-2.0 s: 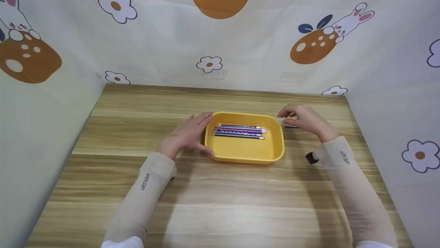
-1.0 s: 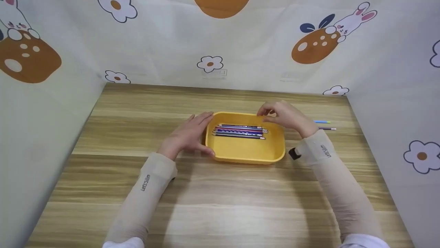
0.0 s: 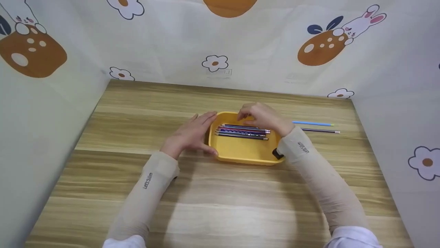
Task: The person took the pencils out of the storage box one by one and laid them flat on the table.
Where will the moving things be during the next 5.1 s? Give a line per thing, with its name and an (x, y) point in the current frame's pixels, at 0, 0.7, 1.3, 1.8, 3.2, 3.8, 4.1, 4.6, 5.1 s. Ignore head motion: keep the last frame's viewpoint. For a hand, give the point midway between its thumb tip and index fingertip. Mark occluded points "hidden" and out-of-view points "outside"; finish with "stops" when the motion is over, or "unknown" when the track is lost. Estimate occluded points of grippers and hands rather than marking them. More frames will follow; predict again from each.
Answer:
black pencil with eraser: (241, 137) (241, 137) (242, 138) (241, 139) (242, 135) (241, 134) (245, 130) (258, 128) (275, 129)
right hand: (236, 124) (230, 134) (231, 140) (233, 141) (232, 136) (234, 134) (238, 133) (251, 131) (268, 131)

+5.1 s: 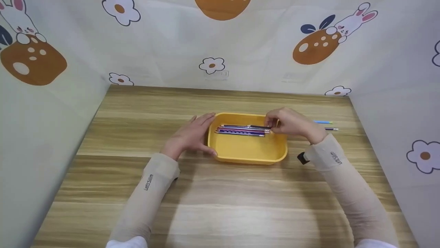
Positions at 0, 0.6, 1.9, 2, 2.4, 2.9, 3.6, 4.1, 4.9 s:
black pencil with eraser: (273, 128) (289, 129) (318, 134) (317, 135) (317, 137) stops
right hand: (266, 130) (281, 131) (310, 137) (310, 137) (308, 138) (306, 137) (306, 136) (306, 132) (304, 129)

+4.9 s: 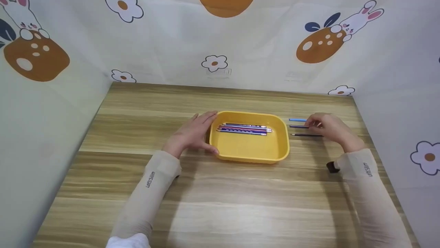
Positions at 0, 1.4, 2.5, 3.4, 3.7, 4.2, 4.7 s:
right hand: (307, 129) (287, 122) (271, 121) (260, 123) (255, 124) (247, 123) (240, 125)

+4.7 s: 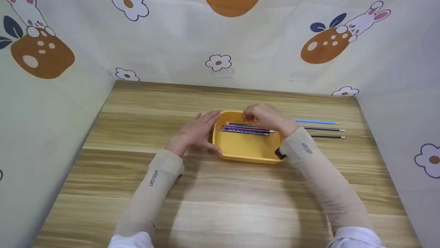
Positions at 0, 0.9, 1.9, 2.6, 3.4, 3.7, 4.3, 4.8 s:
teal blue pencil with eraser: (245, 133) (244, 133) (244, 135) (247, 127) (275, 123) (287, 126) (315, 131) (323, 138)
right hand: (243, 124) (238, 136) (238, 135) (242, 127) (269, 125) (281, 127) (308, 133) (318, 141)

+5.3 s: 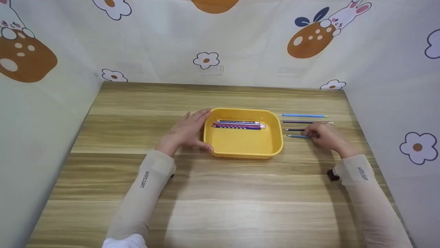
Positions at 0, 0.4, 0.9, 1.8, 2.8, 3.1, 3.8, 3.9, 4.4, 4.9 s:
right hand: (307, 139) (305, 138) (306, 138) (296, 125) (262, 118) (251, 116) (230, 117) (229, 120) (229, 131) (230, 133)

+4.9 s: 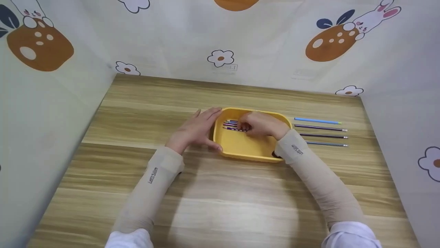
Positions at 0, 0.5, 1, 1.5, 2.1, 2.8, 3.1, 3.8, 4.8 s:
purple pencil with white dots: (247, 130) (248, 132) (251, 128) (264, 119) (290, 113) (310, 112) (310, 111) (313, 114) (313, 114)
right hand: (240, 133) (241, 134) (244, 131) (258, 121) (283, 116) (303, 113) (303, 113) (306, 114) (304, 111)

